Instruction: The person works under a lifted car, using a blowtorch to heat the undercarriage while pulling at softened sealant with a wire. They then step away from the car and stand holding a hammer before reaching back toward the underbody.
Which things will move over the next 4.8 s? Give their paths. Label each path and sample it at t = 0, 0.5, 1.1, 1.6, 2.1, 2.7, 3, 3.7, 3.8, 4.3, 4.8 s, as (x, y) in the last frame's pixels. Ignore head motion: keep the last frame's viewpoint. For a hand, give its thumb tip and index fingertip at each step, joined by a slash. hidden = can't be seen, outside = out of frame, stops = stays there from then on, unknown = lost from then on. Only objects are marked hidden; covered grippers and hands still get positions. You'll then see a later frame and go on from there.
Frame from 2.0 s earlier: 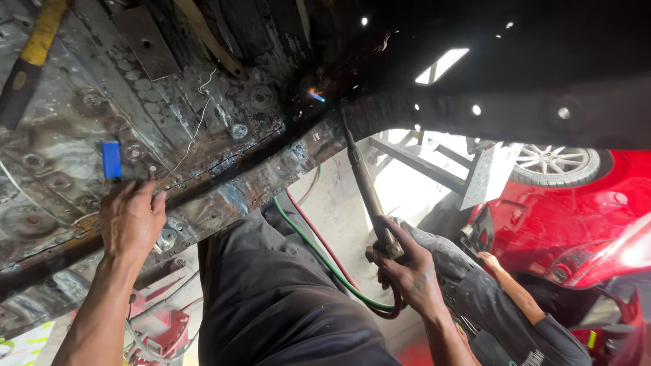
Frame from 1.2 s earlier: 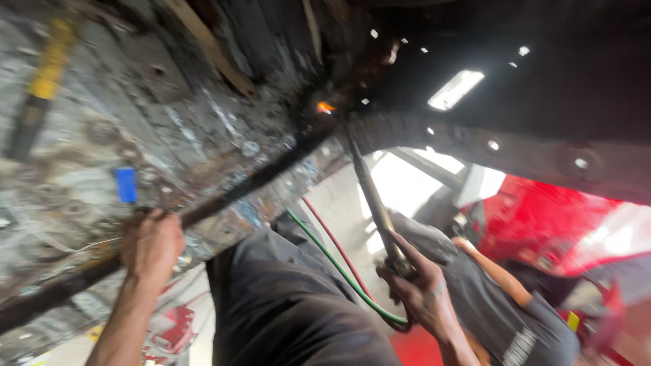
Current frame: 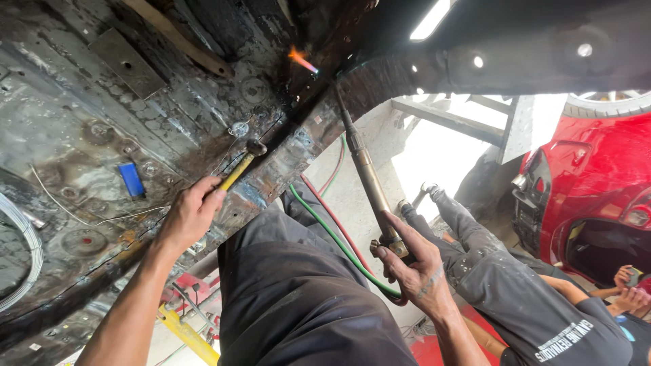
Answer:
brass gas torch: (369, 183) (378, 187) (393, 191) (392, 186) (387, 178) (392, 174) (393, 171) (378, 179) (365, 181) (272, 194) (261, 198)
yellow-handled hammer: (232, 178) (251, 144) (278, 110) (274, 110) (270, 119) (257, 101) (270, 98) (249, 128) (227, 141) (183, 162) (183, 162)
left hand: (219, 189)/(220, 188) (252, 155)/(253, 145) (278, 122)/(277, 117) (276, 115)/(272, 116) (270, 120)/(266, 123) (255, 107)/(251, 113) (268, 98)/(262, 103) (243, 132)/(237, 140) (222, 147)/(218, 155) (246, 216)/(250, 211) (308, 271)/(319, 254)
right hand: (378, 252)/(385, 214) (389, 263)/(396, 227) (401, 279)/(414, 244) (402, 278)/(414, 243) (401, 272)/(411, 238) (398, 276)/(411, 238) (393, 269)/(409, 232) (384, 276)/(397, 237) (381, 279)/(393, 239) (324, 285)/(314, 241) (308, 280)/(298, 240)

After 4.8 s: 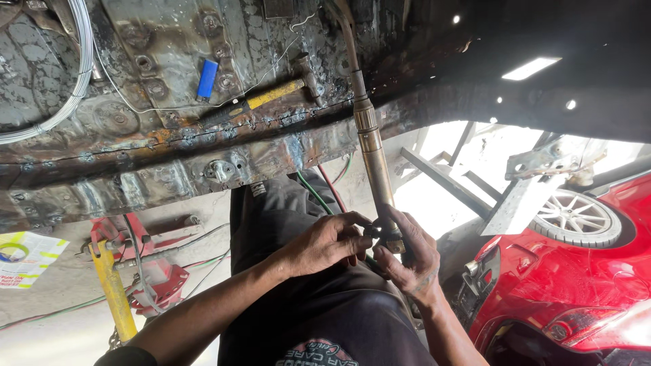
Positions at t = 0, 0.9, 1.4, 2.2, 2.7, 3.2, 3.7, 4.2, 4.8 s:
brass gas torch: (372, 153) (418, 202) (419, 225) (398, 247) (377, 233) (368, 244) (361, 245) stops
yellow-handled hammer: (267, 98) (283, 123) (290, 128) (260, 116) (237, 140) (210, 123) (180, 122) (151, 40) (156, 31)
left hand: (369, 242)/(375, 233) (298, 126)/(290, 125) (306, 133)/(298, 131) (272, 136)/(263, 134) (245, 145)/(237, 145) (212, 135)/(204, 134) (181, 129)/(171, 132) (161, 49)/(151, 37) (158, 48)/(148, 18)
right hand: (376, 247)/(388, 204) (400, 286)/(422, 253) (400, 307)/(421, 278) (381, 317)/(401, 291) (352, 314)/(374, 286) (334, 326)/(361, 297) (327, 325)/(354, 297) stops

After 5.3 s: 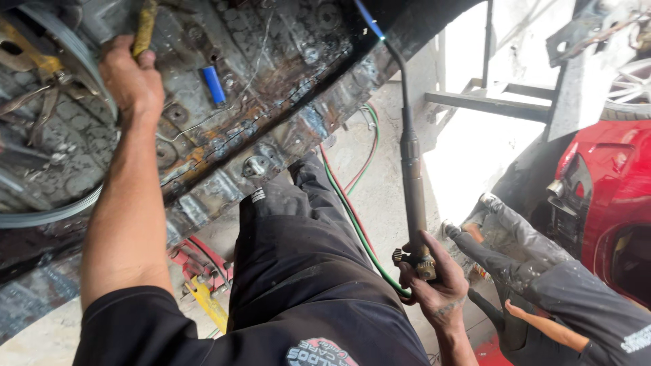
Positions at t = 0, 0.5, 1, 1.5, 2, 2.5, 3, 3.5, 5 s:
brass gas torch: (412, 178) (423, 187) (425, 186) (425, 176) (445, 167) (438, 161) (429, 117) (371, 104) (291, 137)
yellow-handled hammer: (143, 36) (141, 50) (130, 38) stops
thin bent wire: (232, 106) (232, 106) (232, 106) (256, 77) (283, 70) (258, 86) (262, 109) (267, 135) (154, 151)
left hand: (151, 38)/(139, 17) (157, 66)/(126, 22) (230, 88)/(222, 71) (261, 83)/(252, 66) (283, 77)/(282, 85) (277, 98)/(278, 106) (292, 141)/(296, 134) (255, 187)/(258, 187) (11, 102)/(1, 99)
right hand: (406, 268)/(423, 233) (411, 271)/(431, 238) (410, 270)/(432, 237) (410, 262)/(432, 228) (423, 252)/(449, 219) (420, 248)/(445, 214) (424, 221)/(443, 179) (419, 203)/(416, 157) (336, 248)/(334, 200)

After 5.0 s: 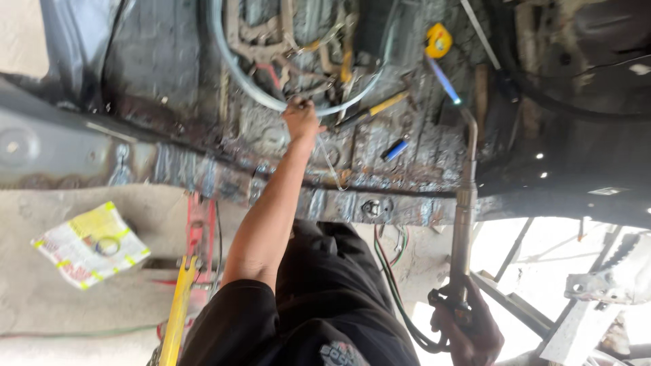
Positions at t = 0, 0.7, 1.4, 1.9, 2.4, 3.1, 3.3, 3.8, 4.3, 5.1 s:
brass gas torch: (464, 224) (381, 193) (343, 204) (317, 181) (326, 184) (306, 172) stops
thin bent wire: (332, 166) (232, 183) (214, 199) (214, 191) (231, 198) (223, 187) stops
left hand: (312, 92)/(305, 86) (221, 236)/(220, 227) (198, 240)/(198, 234) (204, 226)/(202, 221) (224, 233)/(223, 230) (218, 220)/(219, 218) stops
right hand: (442, 312)/(464, 277) (419, 258)/(415, 219) (379, 257)/(373, 223) (356, 227)/(348, 195) (363, 222)/(353, 193) (341, 198)/(332, 181) stops

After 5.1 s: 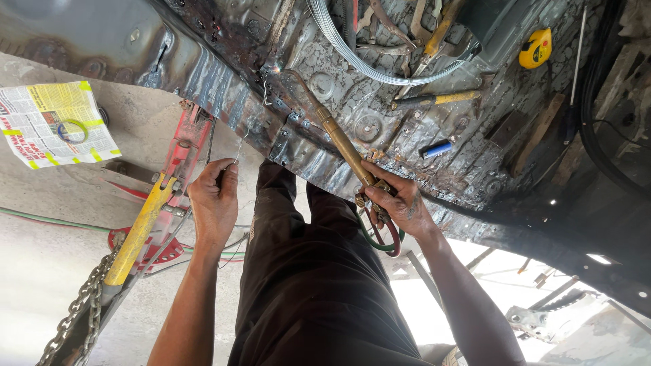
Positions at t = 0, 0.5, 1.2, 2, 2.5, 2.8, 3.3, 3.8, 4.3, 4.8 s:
brass gas torch: (343, 142) (339, 143) (341, 146) (332, 149) (322, 166) (316, 167) (312, 187) (305, 183) (300, 185) (334, 187)
yellow-handled hammer: (448, 99) (448, 99) (448, 99) (448, 99) (448, 99) (448, 99) (448, 99) (449, 102) (386, 160) (309, 103)
thin bent wire: (248, 129) (248, 128) (251, 131) (314, 134) (305, 128) (305, 126) (308, 132) (301, 131) (299, 128) (357, 147)
left hand: (233, 167)/(233, 164) (234, 165)/(235, 162) (237, 173)/(238, 169) (298, 173)/(300, 171) (319, 152)/(318, 154) (316, 148)/(320, 159) (315, 154)/(315, 163) (306, 156)/(309, 171) (299, 165)/(303, 178) (338, 204)/(335, 206)
right hand: (368, 190)/(364, 164) (366, 188)/(361, 163) (364, 194)/(361, 167) (351, 197)/(350, 169) (333, 213)/(334, 178) (324, 219)/(326, 184) (418, 177)/(379, 138) (451, 76)/(480, 79) (376, 175)/(377, 169) (307, 113)/(304, 84)

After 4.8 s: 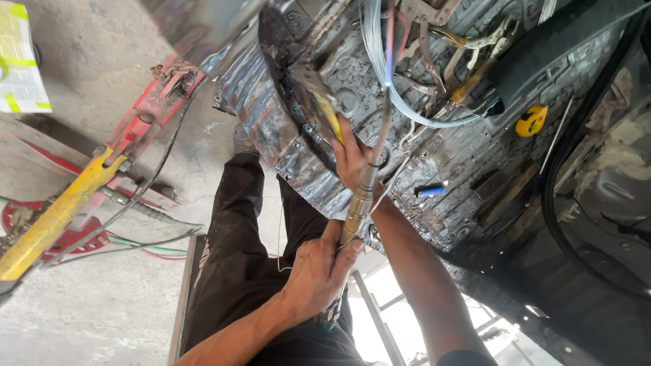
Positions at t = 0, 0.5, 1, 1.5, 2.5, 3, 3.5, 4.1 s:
brass gas torch: (354, 222) (355, 224) (365, 226) (363, 222) (362, 223) (359, 214) (358, 213) (364, 204)
yellow-handled hammer: (333, 120) (330, 113) (350, 125) (336, 107) (335, 119) (331, 113) (329, 105) (335, 88)
thin bent wire: (389, 185) (389, 190) (396, 198) (397, 189) (388, 187) (383, 184) (380, 184) (387, 176)
left hand: (359, 244)/(349, 242) (360, 242)/(348, 243) (370, 244)/(354, 246) (368, 239)/(356, 240) (369, 234)/(360, 235) (367, 233)/(358, 237) (368, 233)/(354, 242) (373, 227)/(361, 235)
right hand: (330, 131)/(337, 100) (328, 126)/(335, 95) (340, 130)/(355, 102) (332, 126)/(340, 92) (328, 132)/(336, 98) (322, 130)/(328, 99) (318, 125)/(328, 94) (320, 106)/(329, 75)

